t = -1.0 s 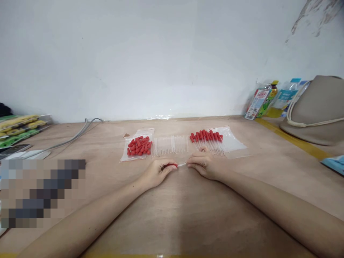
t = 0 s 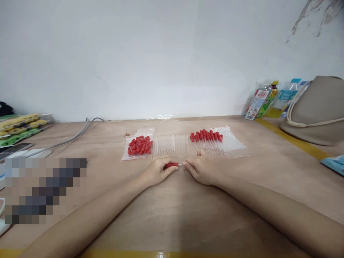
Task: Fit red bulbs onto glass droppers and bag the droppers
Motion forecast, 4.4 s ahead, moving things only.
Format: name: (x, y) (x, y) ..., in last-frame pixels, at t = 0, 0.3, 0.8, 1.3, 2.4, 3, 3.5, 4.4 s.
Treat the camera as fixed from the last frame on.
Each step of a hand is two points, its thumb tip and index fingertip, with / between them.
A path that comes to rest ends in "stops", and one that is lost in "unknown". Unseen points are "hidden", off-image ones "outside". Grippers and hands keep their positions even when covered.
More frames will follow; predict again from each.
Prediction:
red rubber bulb: (171, 165) (180, 155) (214, 130) hidden hidden hidden hidden hidden
clear glass dropper tube: (182, 165) (189, 159) (218, 135) hidden hidden hidden hidden hidden
red rubber bulb: hidden hidden hidden hidden hidden (158, 142) (172, 160) (174, 166)
clear glass dropper tube: hidden hidden hidden hidden (189, 154) (189, 156) (184, 159) (183, 165)
left hand: (177, 167)/(179, 166) (173, 166)/(175, 157) (173, 166)/(177, 164) (173, 166)/(177, 164) (152, 143)/(149, 143) (157, 144)/(156, 145) (172, 161)/(176, 159) (175, 166)/(178, 167)
right hand: (185, 163)/(187, 171) (193, 158)/(195, 163) (216, 135)/(219, 143) (202, 138)/(205, 143) (197, 159)/(194, 154) (196, 159)/(194, 159) (190, 163)/(190, 162) (190, 165)/(187, 167)

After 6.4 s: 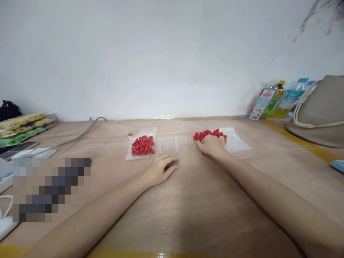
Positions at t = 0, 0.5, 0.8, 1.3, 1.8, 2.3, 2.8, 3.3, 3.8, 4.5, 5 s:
red rubber bulb: hidden hidden hidden hidden (160, 146) (174, 166) (177, 163) (177, 164) (176, 166) (199, 130) hidden
clear glass dropper tube: hidden hidden hidden (189, 138) (197, 148) (193, 157) (190, 164) (187, 164) (187, 166) (206, 135) hidden
left hand: (176, 166)/(181, 161) (177, 166)/(181, 163) (177, 166)/(180, 164) (152, 146)/(149, 146) (160, 149)/(159, 149) (179, 168)/(181, 165) (180, 164)/(182, 164) (180, 165)/(181, 166) (181, 168)/(182, 167) (176, 164)/(175, 150) (175, 164)/(177, 156)
right hand: (198, 140)/(204, 147) (188, 142)/(191, 145) (188, 142)/(190, 144) (193, 144)/(196, 146) (205, 158)/(199, 150) (201, 161)/(200, 162) (197, 166)/(196, 167) (194, 163)/(192, 166) (192, 163)/(192, 168) (207, 138)/(209, 144) (215, 139)/(219, 145)

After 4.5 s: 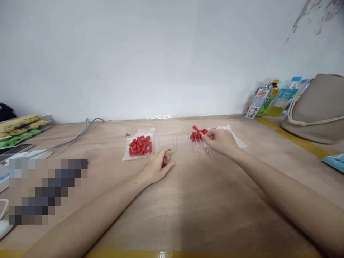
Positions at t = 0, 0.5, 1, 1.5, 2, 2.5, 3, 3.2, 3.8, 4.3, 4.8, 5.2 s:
red rubber bulb: hidden hidden hidden hidden (161, 147) (175, 163) (174, 159) (175, 161) (173, 164) (173, 167) (180, 156) (214, 131)
clear glass dropper tube: hidden hidden hidden (188, 137) (189, 152) (187, 160) (185, 161) (185, 161) (184, 164) (183, 167) (190, 160) hidden
left hand: (173, 164)/(172, 150) (173, 164)/(174, 155) (169, 158)/(167, 156) (152, 148)/(148, 149) (159, 151)/(158, 151) (177, 165)/(180, 159) (176, 160)/(179, 160) (176, 162)/(179, 162) (178, 166)/(178, 165) (178, 169)/(179, 167) (177, 166)/(177, 156) (175, 165)/(177, 158)
right hand: (203, 137)/(206, 143) (212, 138)/(216, 143) (191, 141)/(193, 141) (190, 139)/(193, 139) (197, 159)/(191, 153) (195, 161)/(192, 162) (193, 162)/(191, 163) (192, 162)/(190, 163) (190, 163)/(187, 165) (187, 165)/(188, 172) (193, 159)/(195, 165) (214, 134)/(217, 141)

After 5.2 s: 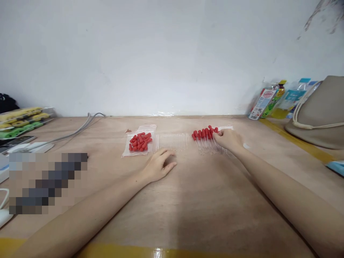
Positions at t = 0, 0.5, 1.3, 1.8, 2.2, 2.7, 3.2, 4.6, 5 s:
red rubber bulb: hidden hidden hidden hidden hidden (170, 145) (173, 149) (174, 160) (181, 142)
clear glass dropper tube: hidden hidden (186, 135) (190, 144) (189, 145) (189, 145) (184, 149) (184, 159) (191, 147)
left hand: (175, 162)/(177, 156) (175, 162)/(176, 160) (163, 149)/(163, 148) (151, 138)/(153, 140) (151, 136)/(153, 135) (171, 145)/(171, 143) (175, 152)/(177, 148) (179, 161)/(181, 161) (175, 156)/(176, 144)
right hand: (215, 133)/(218, 140) (206, 135)/(211, 141) (191, 141)/(191, 143) (196, 148)/(192, 146) (196, 149)/(194, 149) (197, 149)/(193, 148) (190, 152)/(188, 152) (188, 159)/(190, 165) (196, 148)/(195, 151)

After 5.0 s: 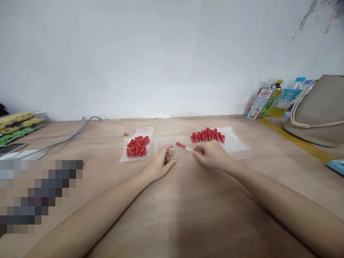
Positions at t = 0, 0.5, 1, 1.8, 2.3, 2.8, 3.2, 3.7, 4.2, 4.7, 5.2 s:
red rubber bulb: hidden hidden hidden hidden (173, 157) (175, 157) (177, 162) (175, 164) (174, 165) (174, 165) (196, 130)
clear glass dropper tube: hidden hidden hidden (191, 146) (187, 155) (186, 159) (186, 163) (186, 163) (184, 164) (184, 165) (201, 138)
left hand: (174, 161)/(175, 147) (175, 161)/(176, 162) (174, 158)/(175, 160) (143, 146)/(141, 144) (177, 159)/(175, 160) (178, 161)/(178, 159) (179, 163)/(182, 164) (181, 167)/(181, 165) (181, 167)/(180, 165) (181, 167)/(180, 166) (177, 164)/(177, 159)
right hand: (195, 151)/(195, 155) (199, 140)/(205, 147) (185, 144)/(185, 143) (195, 153)/(191, 147) (194, 159)/(191, 158) (192, 162)/(190, 161) (192, 163)/(188, 163) (193, 163)/(189, 163) (189, 164)/(187, 166) (187, 163)/(189, 171) (200, 143)/(201, 148)

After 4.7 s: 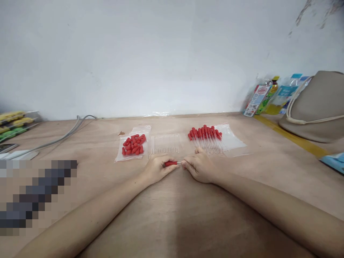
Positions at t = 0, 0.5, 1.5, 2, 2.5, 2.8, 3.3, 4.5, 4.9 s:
red rubber bulb: (171, 163) (193, 128) hidden hidden hidden hidden hidden hidden hidden
clear glass dropper tube: (181, 163) (198, 136) hidden hidden hidden hidden hidden hidden hidden
red rubber bulb: hidden hidden hidden hidden (146, 137) (172, 160) (171, 155) (173, 163) (172, 165)
clear glass dropper tube: hidden hidden hidden (195, 149) (193, 150) (191, 153) (184, 156) (183, 163) (182, 165)
left hand: (178, 165)/(177, 164) (174, 162)/(174, 157) (175, 163)/(175, 164) (144, 140)/(135, 141) (147, 137)/(143, 139) (172, 161)/(174, 156) (172, 157)/(175, 155) (178, 166)/(178, 166) (178, 167)/(178, 166)
right hand: (183, 161)/(186, 169) (197, 141)/(198, 146) (183, 141)/(183, 138) (200, 152)/(197, 151) (198, 153)/(196, 152) (196, 154)/(194, 154) (192, 161)/(188, 158) (190, 163)/(186, 164) (185, 163)/(188, 169)

